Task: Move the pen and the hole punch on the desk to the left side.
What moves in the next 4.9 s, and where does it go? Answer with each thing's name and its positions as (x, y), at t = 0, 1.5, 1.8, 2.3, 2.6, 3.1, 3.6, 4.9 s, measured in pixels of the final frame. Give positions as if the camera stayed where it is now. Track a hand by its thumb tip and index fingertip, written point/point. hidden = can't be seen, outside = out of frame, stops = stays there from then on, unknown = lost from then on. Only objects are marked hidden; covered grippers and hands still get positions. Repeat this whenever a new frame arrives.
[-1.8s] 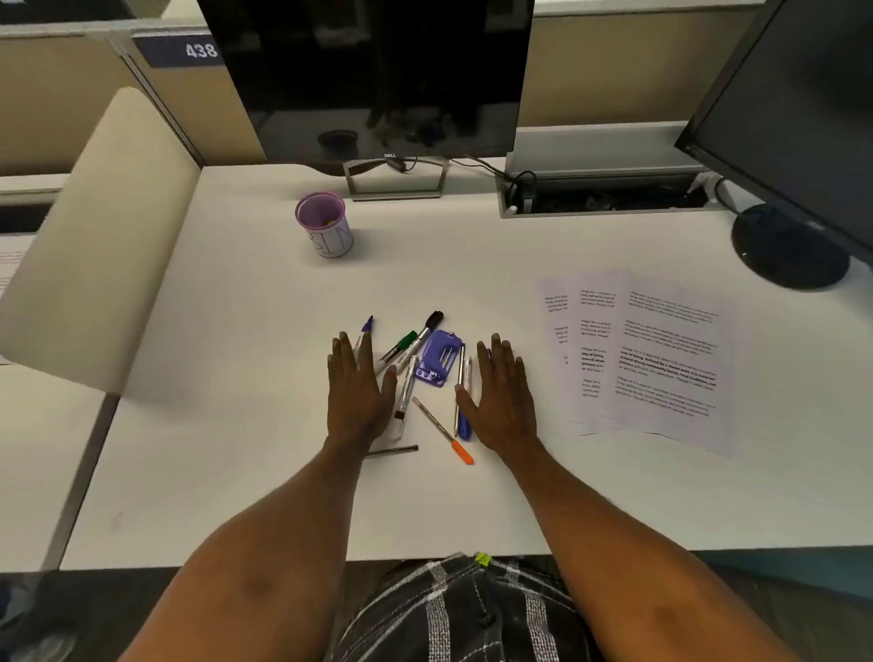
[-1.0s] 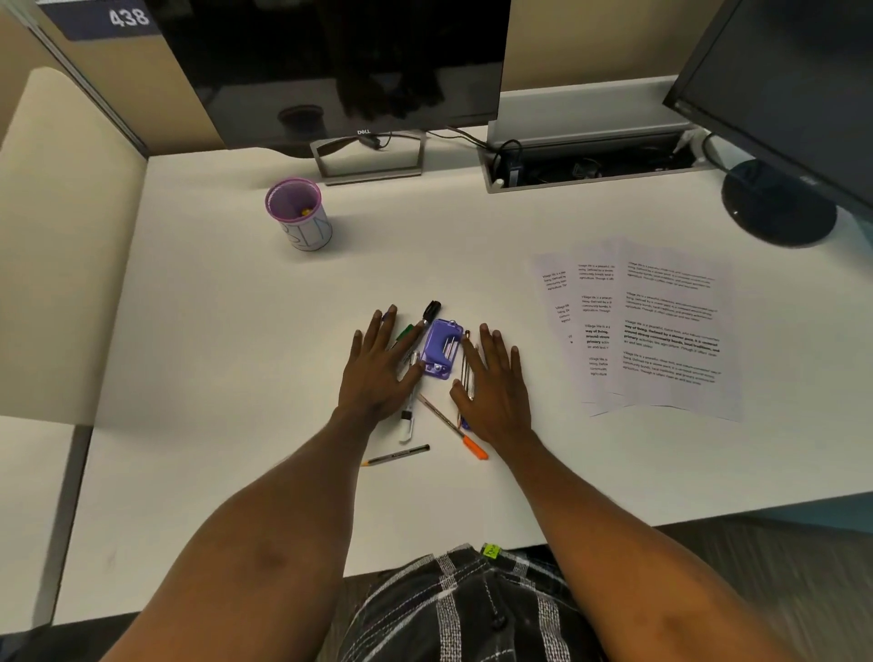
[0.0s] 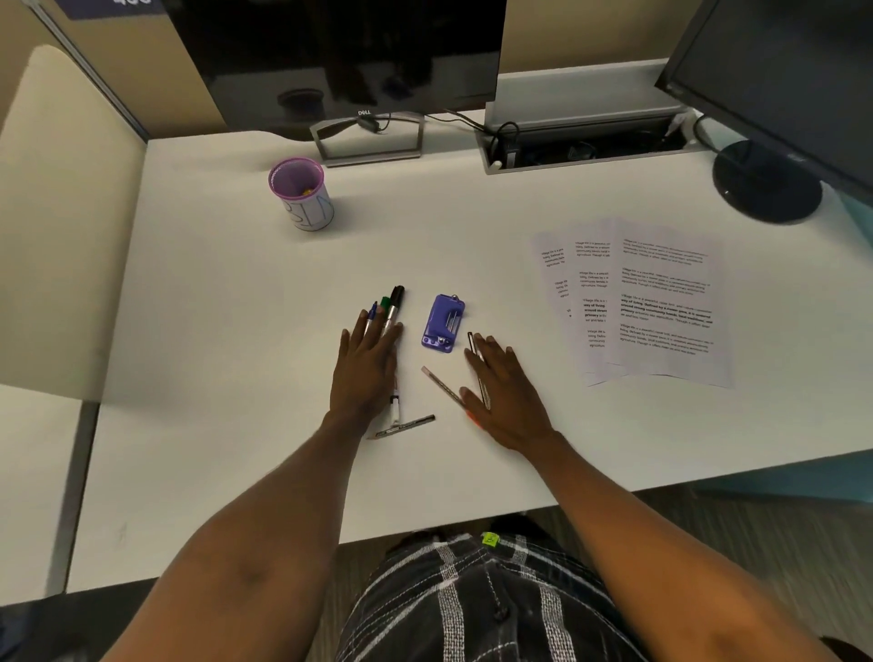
bunch of pens and markers: (397, 371) (367, 389) (352, 369) (314, 334) (297, 313) (284, 301) (286, 296) (302, 305)
left hand: (390, 347)/(394, 318) (372, 398)/(358, 359) (357, 374)/(336, 339) (315, 334)/(295, 309) (295, 315)/(285, 297) (279, 312)/(270, 288) (277, 314)/(271, 285) (338, 316)/(324, 277)
right hand: (466, 388)/(471, 350) (380, 396)/(387, 363) (367, 373)/(370, 338) (331, 340)/(330, 303) (308, 320)/(312, 283) (292, 288)/(299, 262) (289, 294)/(300, 263) (378, 313)/(392, 275)

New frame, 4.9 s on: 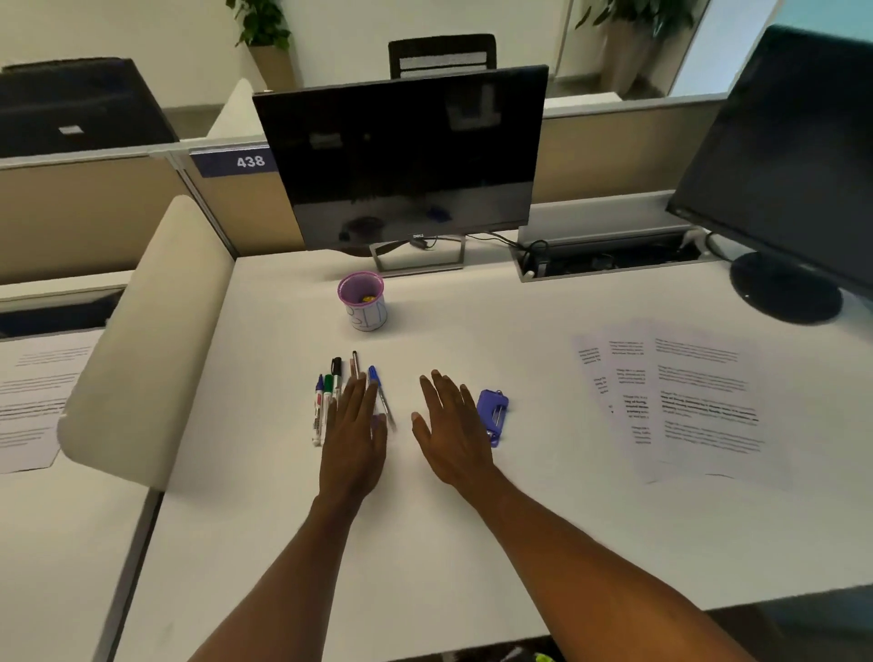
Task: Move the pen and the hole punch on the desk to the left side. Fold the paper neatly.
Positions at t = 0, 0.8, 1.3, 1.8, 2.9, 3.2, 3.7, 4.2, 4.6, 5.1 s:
stack of printed paper sheets: (678, 404) (678, 404) (645, 404) (639, 405) (623, 406) (626, 405) (623, 402) (627, 393) (647, 369) (672, 336)
left hand: (377, 414)/(366, 378) (551, 392)/(540, 363) (613, 381)/(600, 359) (612, 376)/(585, 363) (596, 353)/(600, 366) (604, 346)/(606, 362) (593, 363)/(605, 364) (608, 354)/(608, 352) (630, 333)/(627, 330) (669, 317)/(664, 312)
right hand: (414, 410)/(425, 375) (617, 403)/(627, 376) (694, 386)/(707, 367) (702, 386)/(732, 369) (667, 386)/(689, 369) (666, 385)/(689, 368) (663, 383)/(688, 365) (684, 366)/(709, 350) (708, 355)/(700, 346) (752, 327)/(749, 319)

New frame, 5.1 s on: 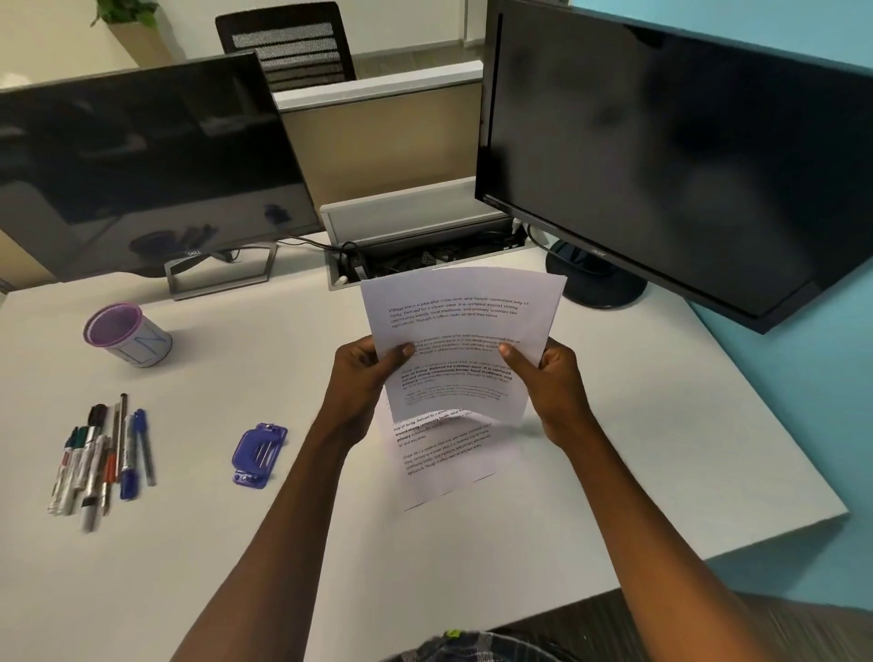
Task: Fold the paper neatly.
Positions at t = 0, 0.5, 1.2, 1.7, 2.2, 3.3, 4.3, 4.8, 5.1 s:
stack of printed paper sheets: (460, 349) (459, 367) (460, 387) (439, 396) (427, 408) (436, 405) (441, 382) (437, 347) (445, 352)
left hand: (409, 343)/(415, 333) (425, 376)/(425, 353) (418, 408)/(414, 396) (361, 403)/(351, 391) (380, 404)/(350, 394) (397, 382)/(386, 378) (386, 370)/(387, 357) (407, 352)/(404, 327) (414, 357)/(412, 337)
right hand: (505, 345)/(503, 336) (492, 371)/(495, 355) (493, 378)/(499, 362) (470, 391)/(478, 372) (457, 394)/(485, 357) (453, 405)/(482, 371) (475, 369)/(476, 357) (477, 352)/(476, 344) (470, 365)/(474, 349)

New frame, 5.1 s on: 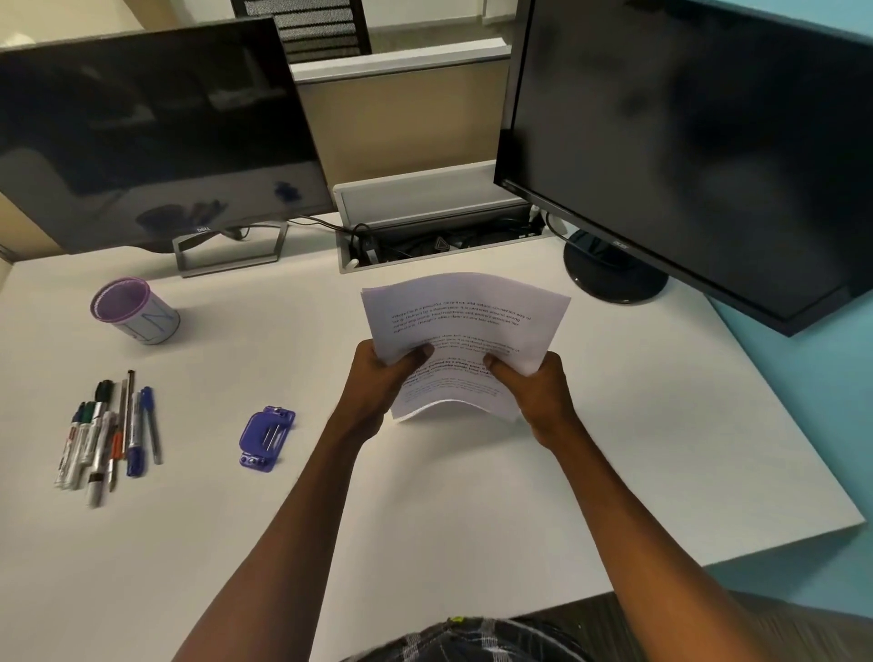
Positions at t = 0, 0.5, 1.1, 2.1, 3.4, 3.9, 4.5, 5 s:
stack of printed paper sheets: (461, 343) (456, 344) (425, 309) (468, 358) (451, 330) (476, 314) (478, 340) (456, 342)
left hand: (429, 346)/(427, 326) (430, 359)/(427, 337) (424, 352)/(410, 326) (387, 354)/(389, 348) (402, 306)/(411, 299) (395, 322)/(405, 300) (421, 359)/(426, 348) (403, 363)/(406, 354)
right hand: (486, 357)/(491, 340) (478, 366)/(485, 344) (491, 363)/(495, 339) (532, 366)/(541, 351) (487, 322)/(485, 294) (523, 321)/(527, 308) (509, 355)/(515, 343) (501, 361)/(501, 350)

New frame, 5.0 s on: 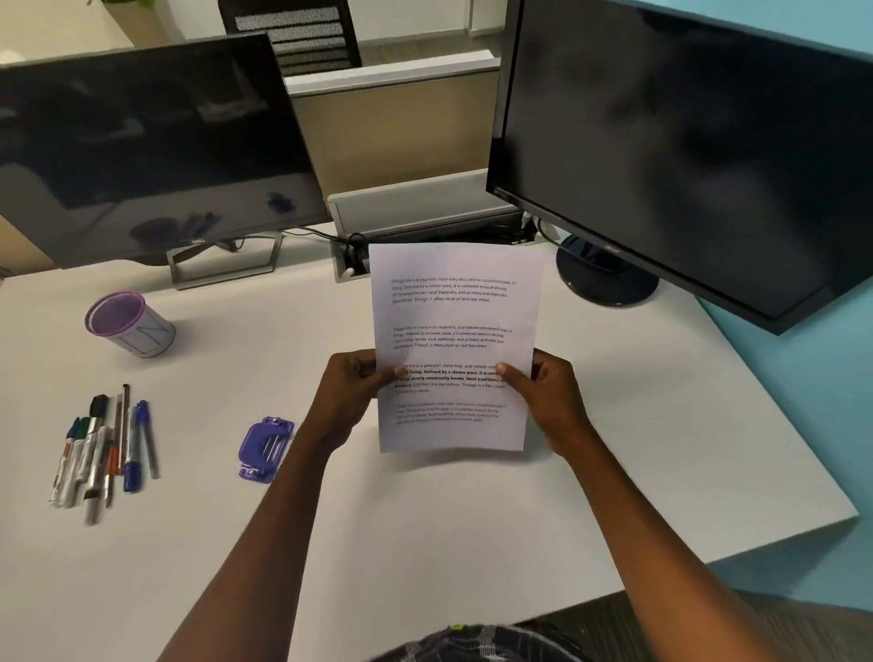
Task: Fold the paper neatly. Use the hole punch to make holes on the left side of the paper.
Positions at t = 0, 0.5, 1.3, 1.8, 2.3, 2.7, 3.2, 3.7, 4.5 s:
stack of printed paper sheets: (454, 348) (410, 402) (356, 442) (350, 432) (347, 438) stops
left hand: (402, 370)/(405, 361) (287, 391)/(287, 384) (253, 448)/(237, 463) (259, 446)/(255, 453) (263, 445)/(259, 453) (272, 446)/(257, 451) (276, 449)/(257, 449) (276, 450)/(257, 455) (274, 449)/(243, 448)
right hand: (500, 366)/(499, 354) (451, 416)/(454, 403) (391, 449)/(393, 434) (382, 434)/(385, 419) stops

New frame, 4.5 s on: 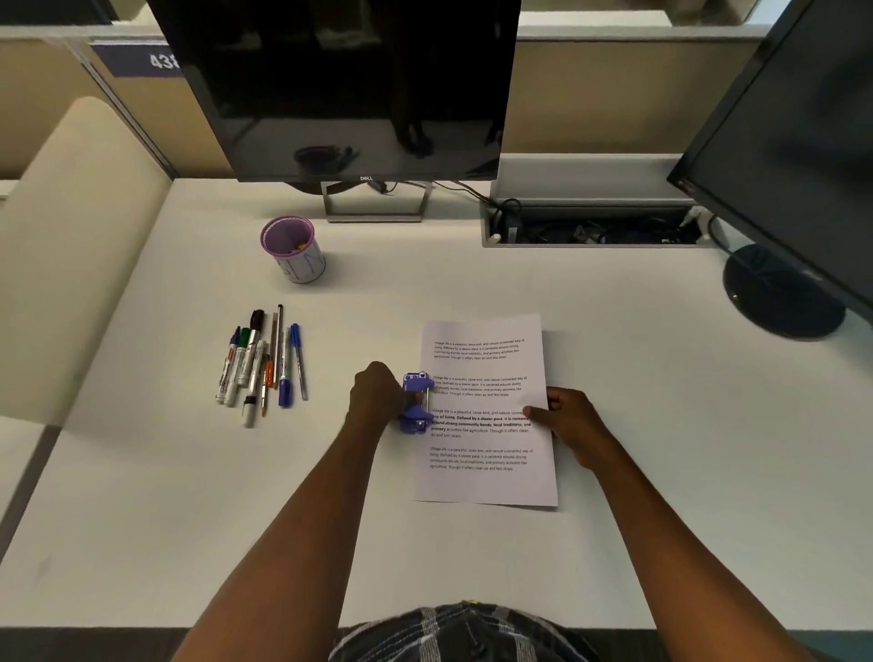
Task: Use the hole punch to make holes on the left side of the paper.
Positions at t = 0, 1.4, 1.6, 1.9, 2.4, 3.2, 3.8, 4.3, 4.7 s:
stack of printed paper sheets: (484, 408) (547, 360) (555, 344) (559, 338) (557, 354) (544, 349) (562, 387) (580, 397) (579, 398)
left hand: (419, 401)/(393, 393) (492, 357)/(496, 344) (495, 349)/(502, 337) (493, 348)/(502, 337) (492, 352)/(502, 340) (488, 379)/(495, 368) (518, 401)/(511, 391) (528, 409)/(518, 392) (532, 408)/(525, 373)
right hand: (524, 414)/(525, 398) (601, 377)/(598, 361) (606, 370)/(608, 353) (612, 362)/(616, 345) (608, 373)/(615, 354) (602, 390)/(602, 377) (617, 405)/(619, 401) (631, 419)/(642, 410) (634, 423)/(639, 403)

